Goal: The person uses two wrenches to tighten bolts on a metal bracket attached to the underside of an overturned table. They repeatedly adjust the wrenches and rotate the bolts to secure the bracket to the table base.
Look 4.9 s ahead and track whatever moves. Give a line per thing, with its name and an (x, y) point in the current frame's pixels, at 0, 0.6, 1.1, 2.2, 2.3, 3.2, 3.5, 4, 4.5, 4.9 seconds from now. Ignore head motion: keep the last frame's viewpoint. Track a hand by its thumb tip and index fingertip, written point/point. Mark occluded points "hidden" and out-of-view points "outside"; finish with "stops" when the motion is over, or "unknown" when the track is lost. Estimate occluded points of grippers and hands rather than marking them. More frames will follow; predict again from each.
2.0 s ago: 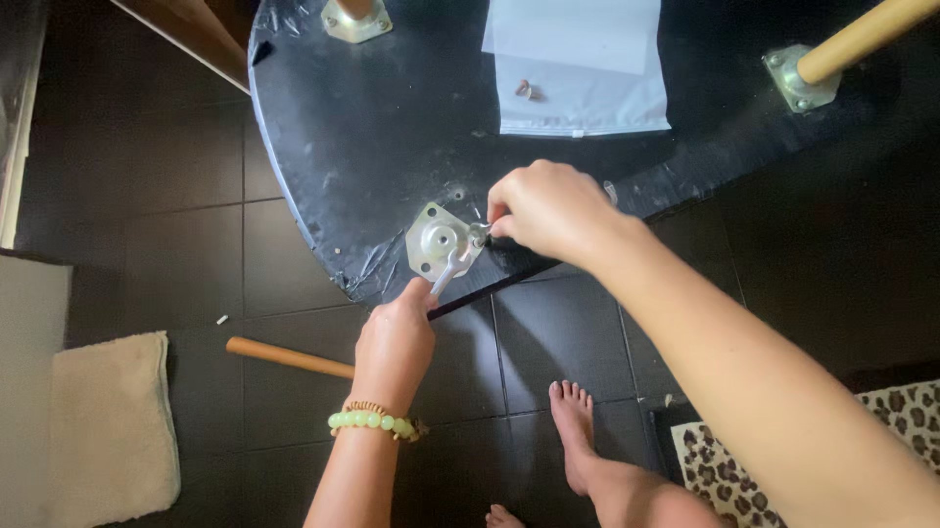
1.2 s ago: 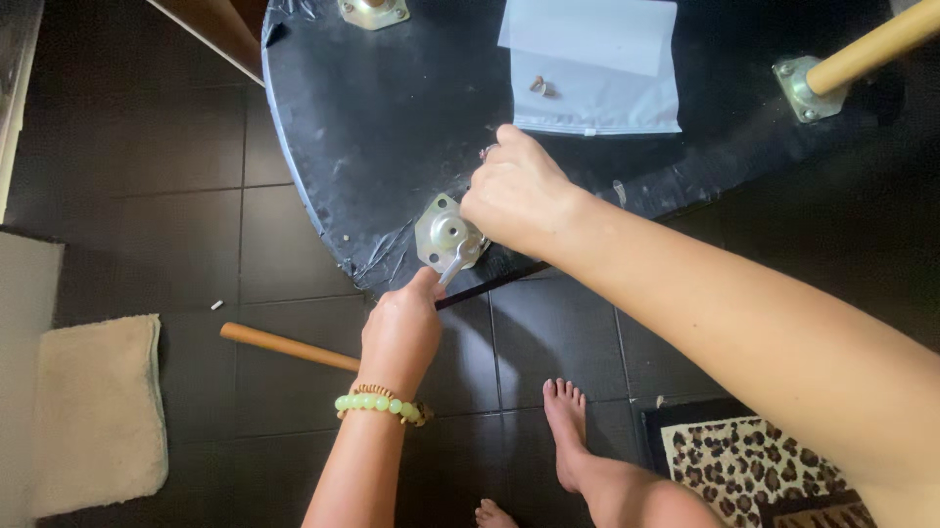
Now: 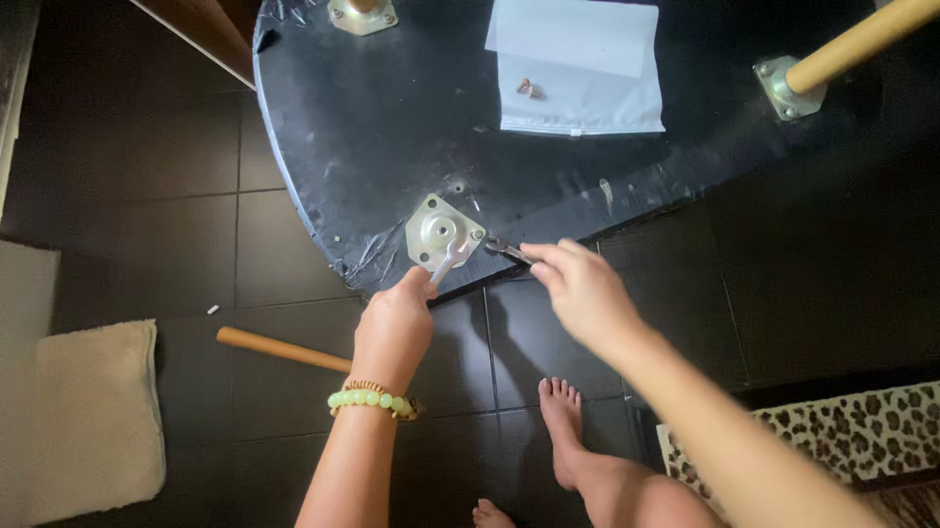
darker steel double-ended wrench: (521, 257) (507, 271) (495, 271) (510, 241) (510, 236) (504, 278) (501, 278) (520, 247) (530, 322) (525, 307)
left hand: (421, 290)/(427, 290) (420, 291)/(428, 290) (418, 293)/(428, 292) (422, 290)/(427, 296) (422, 289)/(427, 295) (421, 271)/(424, 260) (417, 275)/(427, 263) (431, 278)/(435, 268) (439, 278)/(426, 268) (432, 275)/(420, 278)
right hand: (535, 271)/(528, 248) (508, 285)/(506, 256) (490, 284)/(493, 255) (523, 249)/(507, 231) (526, 239)/(508, 225) (503, 288)/(505, 264) (504, 287)/(504, 266) (531, 264)/(529, 239) (529, 334)/(529, 307) (531, 322)/(532, 296)

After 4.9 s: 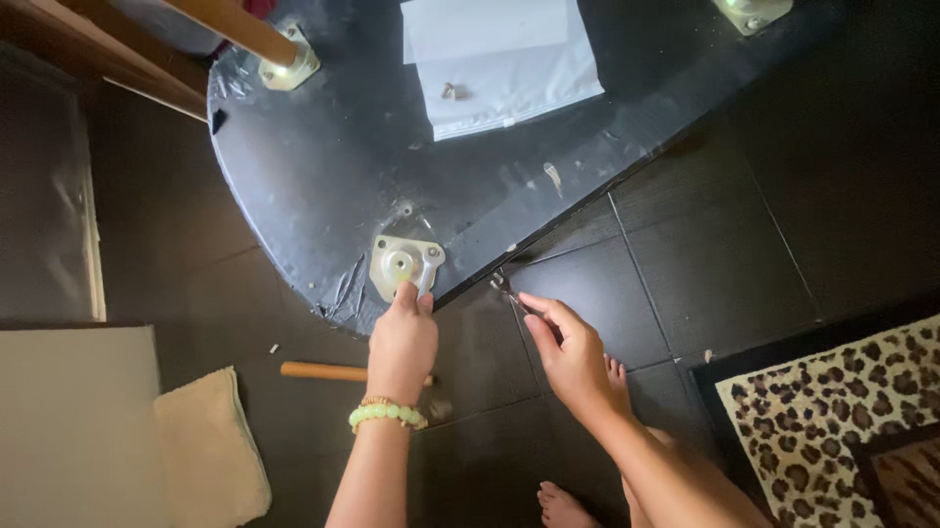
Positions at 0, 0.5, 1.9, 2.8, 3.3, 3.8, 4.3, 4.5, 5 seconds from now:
bright silver open-end wrench: (425, 283) (442, 271) (404, 284) (400, 284) (399, 287) (408, 301) (409, 297) (408, 302) (415, 297)
darker steel double-ended wrench: (519, 305) (518, 290) (463, 253) (464, 265) (444, 212) (488, 265) (474, 271) (463, 278) (476, 267)
left hand: (425, 294)/(417, 298) (450, 273)/(458, 288) (394, 295)/(407, 319) (388, 302)/(392, 294) (386, 305)/(391, 297) (400, 318)/(395, 307) (402, 313)/(399, 311) (402, 319)/(400, 310) (406, 326)/(410, 307)
right hand: (527, 318)/(523, 292) (525, 304)/(523, 279) (469, 262)/(462, 254) (471, 279)/(462, 263) (464, 207)/(445, 210) (498, 280)/(487, 253) (471, 293)/(475, 258) (452, 293)/(462, 260) (468, 280)/(473, 250)

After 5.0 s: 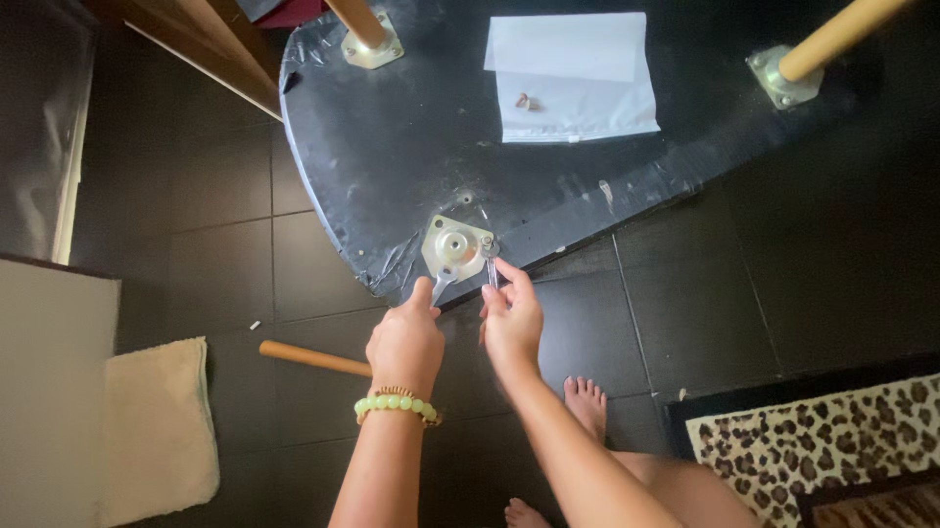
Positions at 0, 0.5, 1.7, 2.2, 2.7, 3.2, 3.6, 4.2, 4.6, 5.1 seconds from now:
bright silver open-end wrench: (435, 295) (438, 291) (442, 287) (441, 285) (444, 285) (445, 284) (445, 282) stops
darker steel double-ended wrench: (493, 279) (492, 270) (524, 222) (490, 228) (494, 228) (497, 228) (507, 215) stops
left hand: (421, 321)/(427, 304) (429, 316)/(429, 299) (437, 301)/(431, 291) (424, 303)/(431, 287) (426, 304)/(433, 289) (427, 301)/(435, 285) (427, 299)/(434, 287) (430, 297)/(436, 283) (427, 302)/(431, 287) (427, 296)/(428, 284)
right hand: (485, 289)/(493, 263) (481, 280)/(493, 256) (525, 227)/(521, 216) (485, 217)/(487, 220) (488, 224)/(495, 224) (503, 218)/(507, 219) (504, 215)/(507, 208) (493, 230)/(499, 231) (502, 224)/(507, 223) (524, 206)/(506, 206)

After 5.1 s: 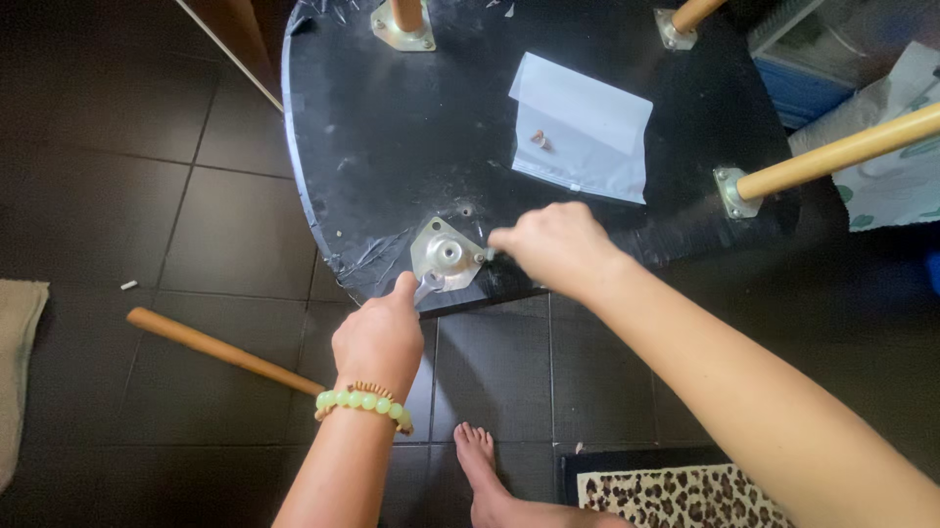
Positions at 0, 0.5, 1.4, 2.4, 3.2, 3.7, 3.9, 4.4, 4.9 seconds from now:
bright silver open-end wrench: (420, 293) (422, 284) (493, 307) (522, 259) (482, 267) (496, 263) (502, 262) (516, 259) (493, 315)
darker steel double-ended wrench: (496, 251) (524, 250) (518, 261) stops
left hand: (401, 309)/(403, 296) (422, 299)/(400, 298) (439, 333)/(440, 309) (435, 339)/(439, 299) (437, 345)/(439, 302) (439, 333)/(441, 304) stops
right hand: (522, 249)/(504, 243) (534, 267)/(534, 233) (501, 336)/(497, 302) (551, 267)/(538, 260) (504, 250)/(505, 256) (506, 268)/(508, 264) (505, 260)/(508, 255) (530, 269)/(522, 255) (497, 325)/(492, 305)

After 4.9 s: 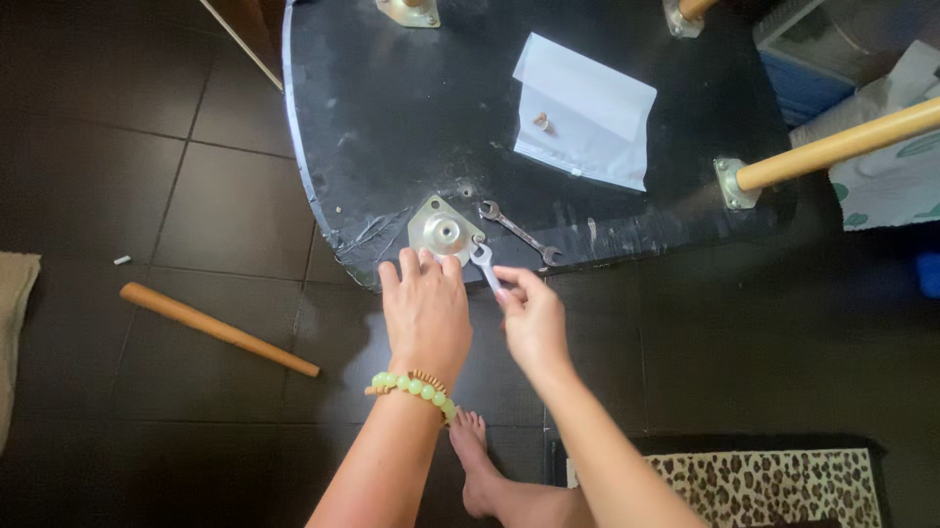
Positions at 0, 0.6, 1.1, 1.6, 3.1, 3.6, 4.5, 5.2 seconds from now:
bright silver open-end wrench: (493, 283) (502, 260) (513, 249) (487, 273) (505, 281) (508, 263) (509, 235) hidden
left hand: (447, 297)/(441, 270) (448, 294)/(445, 274) (450, 298)/(447, 271) (467, 289)/(443, 270) (452, 298)/(447, 270) stops
right hand: (497, 293)/(493, 274) (502, 265)/(500, 252) (519, 254)/(519, 245) (483, 283)/(488, 280) (505, 293)/(509, 274) (516, 271)/(509, 251) (516, 242)/(512, 233) (492, 246)/(496, 245)

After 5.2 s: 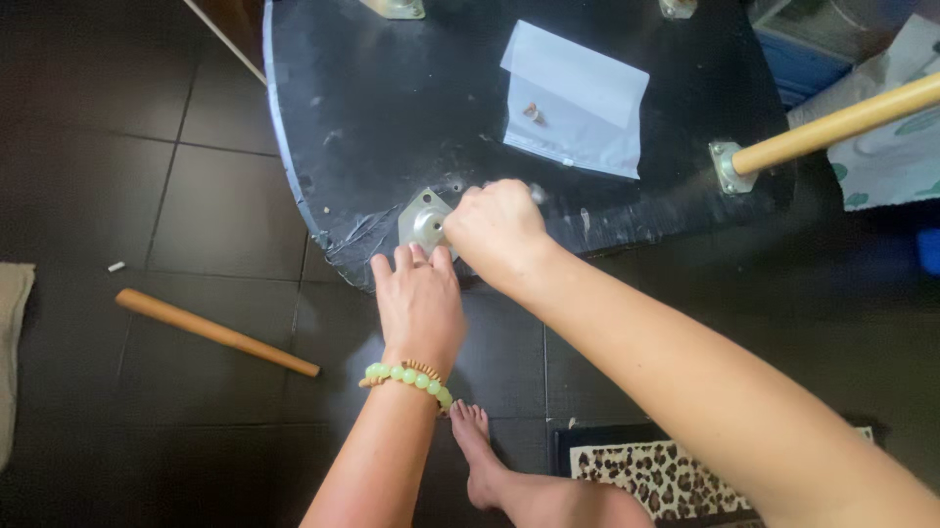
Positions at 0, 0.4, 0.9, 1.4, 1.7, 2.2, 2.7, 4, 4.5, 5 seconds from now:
bright silver open-end wrench: hidden hidden (493, 239) (499, 235) (486, 227) (487, 219) (479, 225) hidden hidden hidden
right hand: (474, 237)/(478, 236) (494, 242)/(496, 241) (518, 246)/(512, 244) (525, 224)/(509, 222) (503, 226)/(500, 214) (498, 218)/(500, 209) (494, 223)/(506, 211) (499, 235)/(503, 233) (491, 232)/(500, 231) (489, 239)/(493, 240)

